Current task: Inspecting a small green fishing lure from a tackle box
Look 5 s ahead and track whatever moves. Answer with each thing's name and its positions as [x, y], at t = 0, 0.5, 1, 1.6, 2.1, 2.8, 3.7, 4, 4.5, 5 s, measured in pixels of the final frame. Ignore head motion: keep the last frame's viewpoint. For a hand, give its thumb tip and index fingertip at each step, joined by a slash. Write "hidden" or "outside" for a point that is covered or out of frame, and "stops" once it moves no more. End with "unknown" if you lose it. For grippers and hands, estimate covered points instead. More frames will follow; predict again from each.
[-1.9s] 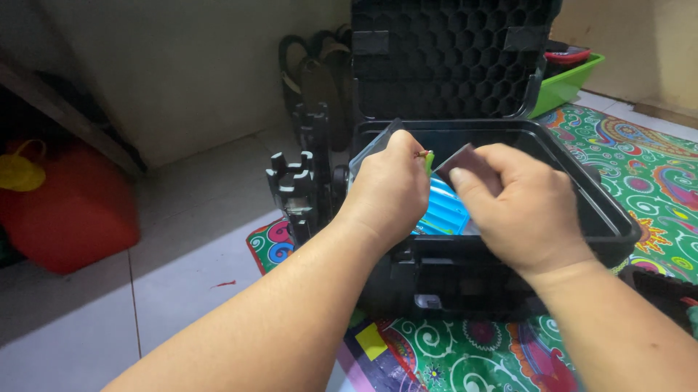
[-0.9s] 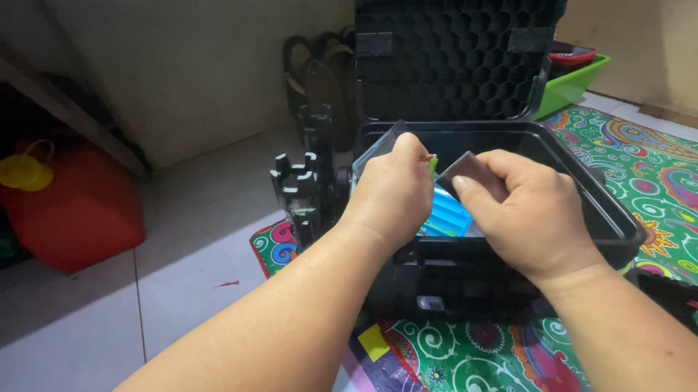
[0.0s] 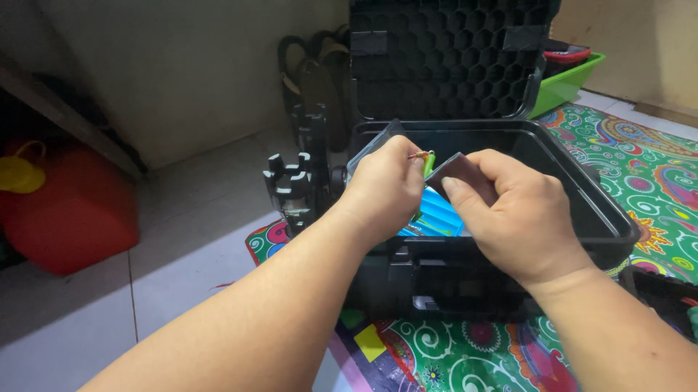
folded dark sandpaper: [461, 174] [462, 165] [463, 162] [473, 163] [464, 180] [460, 185] [463, 183] [465, 179] [464, 183] [459, 186]
left hand: [419, 164]/[419, 165] [420, 161]/[431, 169] [421, 162]/[432, 171] [423, 158]/[437, 167] [420, 158]/[435, 167] [422, 161]/[431, 164] [423, 165]/[428, 165] [422, 165]/[428, 165] [422, 165]/[425, 165] [418, 164]/[420, 166]
right hand: [459, 185]/[457, 173] [455, 181]/[455, 166] [456, 175]/[458, 159] [463, 175]/[466, 156] [458, 183]/[459, 164] [458, 187]/[455, 175] [459, 185]/[457, 173] [460, 183]/[461, 171] [458, 185]/[457, 173] [454, 187]/[453, 176]

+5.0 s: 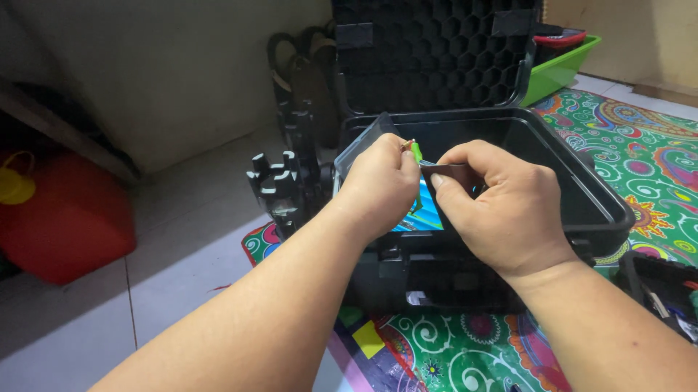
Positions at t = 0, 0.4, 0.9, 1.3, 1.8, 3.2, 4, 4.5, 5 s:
folded dark sandpaper: [449, 177] [452, 172] [453, 173] [453, 176] [461, 161] [456, 172] [457, 163] [453, 172] [455, 169]
right hand: [444, 179]/[442, 168] [448, 174]/[448, 164] [449, 176]/[447, 165] [447, 177]/[446, 165] [459, 166]/[464, 146] [457, 167]/[429, 155] [455, 174]/[458, 137] [457, 173]/[431, 156] [457, 171]/[431, 155]

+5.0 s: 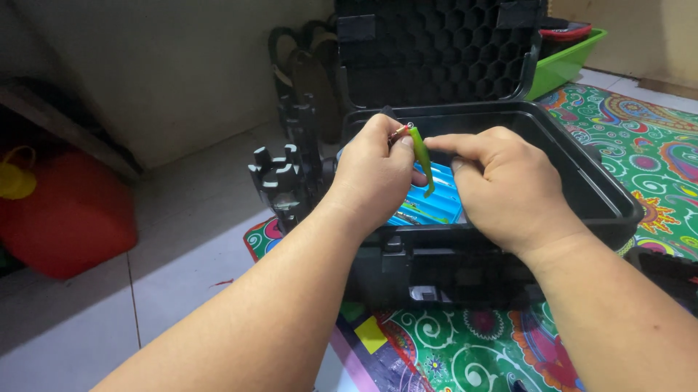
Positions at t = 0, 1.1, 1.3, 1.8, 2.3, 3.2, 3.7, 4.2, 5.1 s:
green soft fishing lure: [423, 157] [411, 142] [416, 146] [418, 147] [418, 146] [420, 148] [421, 146] [424, 147] [411, 143]
left hand: [408, 142]/[412, 139] [401, 144]/[402, 146] [404, 145]/[405, 147] [407, 146]/[407, 147] [408, 146]/[409, 146] [410, 147]/[418, 152] [411, 146]/[421, 152] [414, 148]/[419, 153] [402, 142]/[398, 140]
right hand: [461, 164]/[435, 148] [446, 173]/[441, 151] [445, 173]/[440, 152] [448, 169]/[444, 153] [448, 171]/[442, 156] [447, 170]/[442, 157] [447, 171]/[441, 155] [448, 169]/[442, 155] [469, 160]/[448, 129]

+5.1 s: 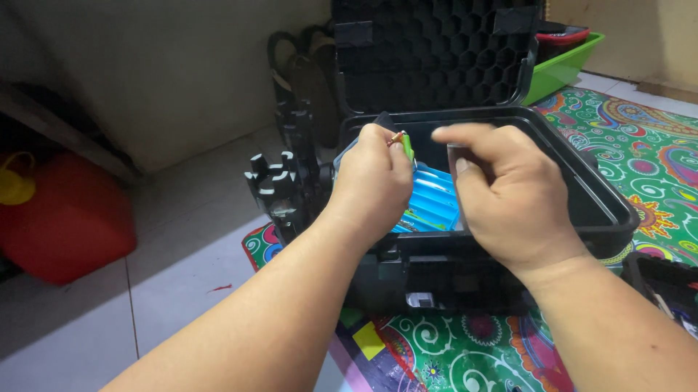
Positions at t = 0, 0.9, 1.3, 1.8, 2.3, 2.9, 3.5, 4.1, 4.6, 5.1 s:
green soft fishing lure: [408, 150] [414, 165] [414, 164] [415, 164] [416, 164] [424, 150] stops
folded dark sandpaper: [460, 163] [453, 174] [453, 173] [452, 175] [453, 177] [464, 174] [471, 173] stops
left hand: [399, 149]/[396, 147] [401, 146]/[401, 148] [401, 149]/[401, 150] [401, 148]/[403, 150] [401, 149]/[404, 151] [409, 146]/[415, 144] stops
right hand: [465, 168]/[444, 138] [458, 171]/[428, 155] [456, 170]/[428, 153] [457, 172]/[426, 159] [454, 167]/[429, 151] [433, 178]/[438, 164] [443, 170]/[447, 162] [438, 172]/[442, 161] [440, 168]/[447, 160] [441, 166]/[447, 160]

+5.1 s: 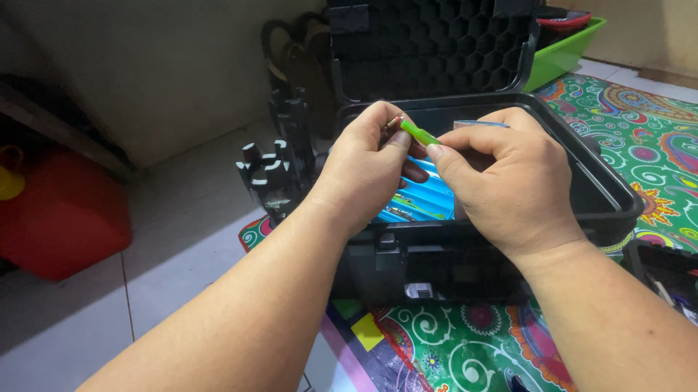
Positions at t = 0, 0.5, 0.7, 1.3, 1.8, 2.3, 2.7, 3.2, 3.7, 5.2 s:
green soft fishing lure: [422, 135] [420, 137] [426, 142] [421, 135] [434, 136] [449, 136] [449, 136] [450, 141] stops
left hand: [408, 132]/[417, 132] [407, 134]/[417, 132] [410, 134]/[419, 133] [407, 136]/[417, 131] [407, 131]/[418, 127] [425, 149]/[427, 110] [431, 148]/[434, 136] [440, 154]/[438, 142] stops
right hand: [441, 151]/[447, 145] [438, 155]/[444, 143] [429, 163]/[442, 147] [438, 151]/[450, 148] [433, 161]/[444, 146] [457, 151]/[457, 144] [459, 151]/[457, 144] [458, 153]/[454, 147] [457, 153]/[454, 147] [465, 152]/[459, 145]

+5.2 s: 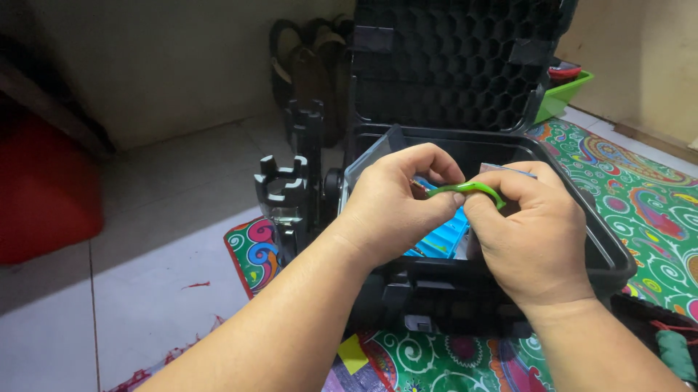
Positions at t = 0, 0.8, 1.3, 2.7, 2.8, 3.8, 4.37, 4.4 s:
green soft fishing lure: [468, 188] [474, 182] [482, 167] [474, 184] [473, 185] [472, 183] [475, 177] [475, 177]
folded dark sandpaper: [480, 212] [488, 203] [481, 235] [475, 239] stops
left hand: [456, 204]/[457, 188] [459, 198]/[455, 191] [465, 191]/[460, 185] [464, 177]/[471, 192] [462, 177]/[470, 194] [461, 174]/[469, 197] [475, 199]/[474, 194] [475, 199]/[474, 195]
right hand: [478, 199]/[472, 190] [479, 199]/[475, 188] [476, 200]/[466, 191] [468, 201]/[452, 209] [468, 201]/[451, 209] [471, 200]/[455, 207] stops

